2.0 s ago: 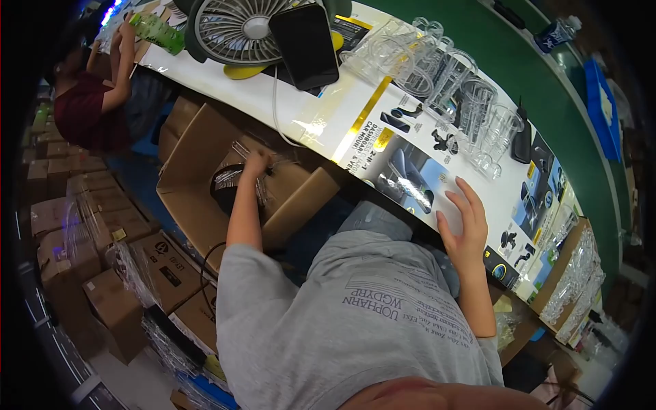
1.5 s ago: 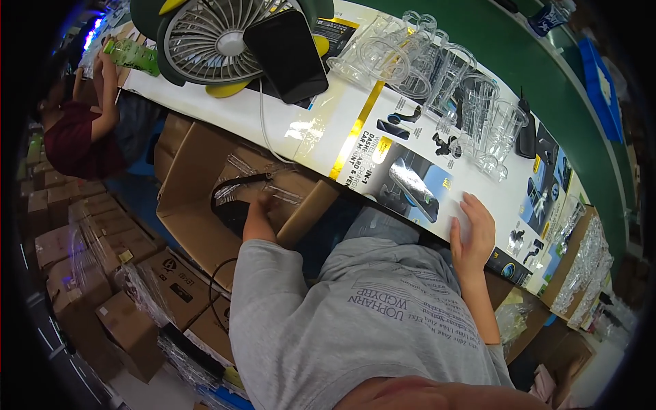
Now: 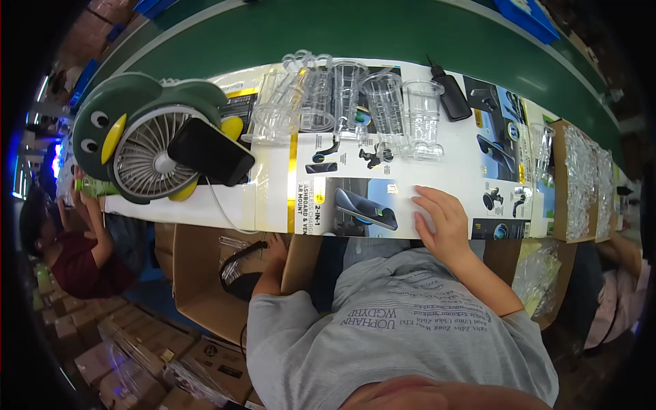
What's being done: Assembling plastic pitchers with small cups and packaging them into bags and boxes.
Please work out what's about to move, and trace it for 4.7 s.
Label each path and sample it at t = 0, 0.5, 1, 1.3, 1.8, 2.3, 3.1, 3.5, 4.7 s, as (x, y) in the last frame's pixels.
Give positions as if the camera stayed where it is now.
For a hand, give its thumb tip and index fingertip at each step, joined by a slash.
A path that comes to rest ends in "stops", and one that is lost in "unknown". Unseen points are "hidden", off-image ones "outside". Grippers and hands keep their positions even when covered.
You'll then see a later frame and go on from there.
bunch of clear plastic pitchers: hidden hidden (239, 260) (230, 297) (351, 80) (352, 77) (357, 89) stops
black waist bag with strap: (242, 284) (242, 284) (242, 284) (242, 284) (242, 284) (242, 284) (242, 284) (242, 284) (254, 290)
left hand: (294, 242)/(276, 228) (291, 233)/(283, 221) (245, 276)/(241, 262) (246, 324)/(239, 281) (367, 123)/(349, 89) (372, 101)/(336, 89) (265, 232)/(262, 223) (206, 261)/(207, 261) (247, 291)/(244, 298)

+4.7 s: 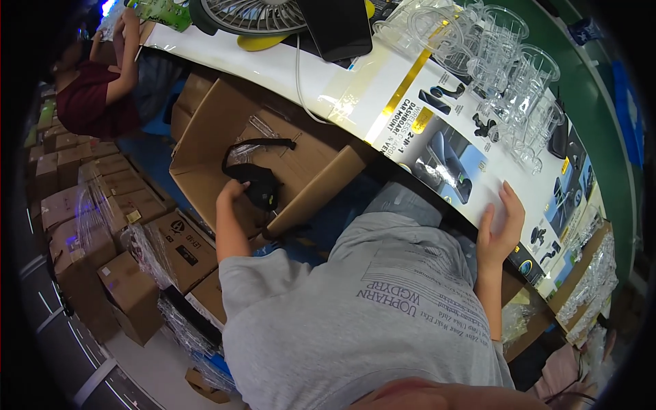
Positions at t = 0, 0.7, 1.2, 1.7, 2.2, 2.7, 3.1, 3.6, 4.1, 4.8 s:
black waist bag with strap: (258, 184) (310, 160) stops
bunch of clear plastic pitchers: hidden hidden hidden hidden (247, 152) (251, 145) (172, 141) (568, 204) (554, 166) (572, 225)
left hand: (250, 182)/(242, 188) (308, 163)/(297, 161) (252, 170)/(251, 173) (268, 180)/(261, 178) (242, 141)/(248, 145) (236, 140)/(243, 142) (169, 146)/(168, 139) (547, 206)/(598, 193) (548, 142)/(543, 139) (572, 213)/(569, 207)
right hand: (495, 206)/(504, 190) (496, 207)/(505, 193) (500, 206)/(508, 191) (501, 207)/(509, 194) (502, 208)/(509, 194) (498, 207)/(506, 193) (491, 209)/(500, 195) (495, 213)/(506, 203) (504, 216)/(516, 203) (490, 215)/(496, 212)

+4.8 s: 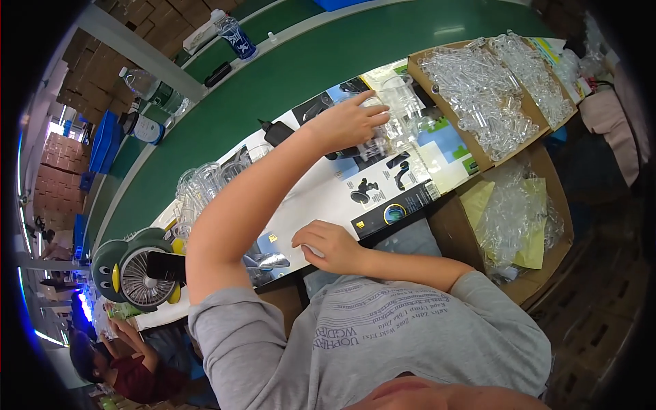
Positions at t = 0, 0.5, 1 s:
bunch of clear plastic pitchers: (384, 128) (399, 117) (399, 117)
left hand: (364, 132)/(359, 133) (337, 176)/(343, 165) (207, 336)/(202, 335)
right hand: (307, 247)/(300, 244) (308, 249)/(300, 243) (314, 261)/(293, 246)

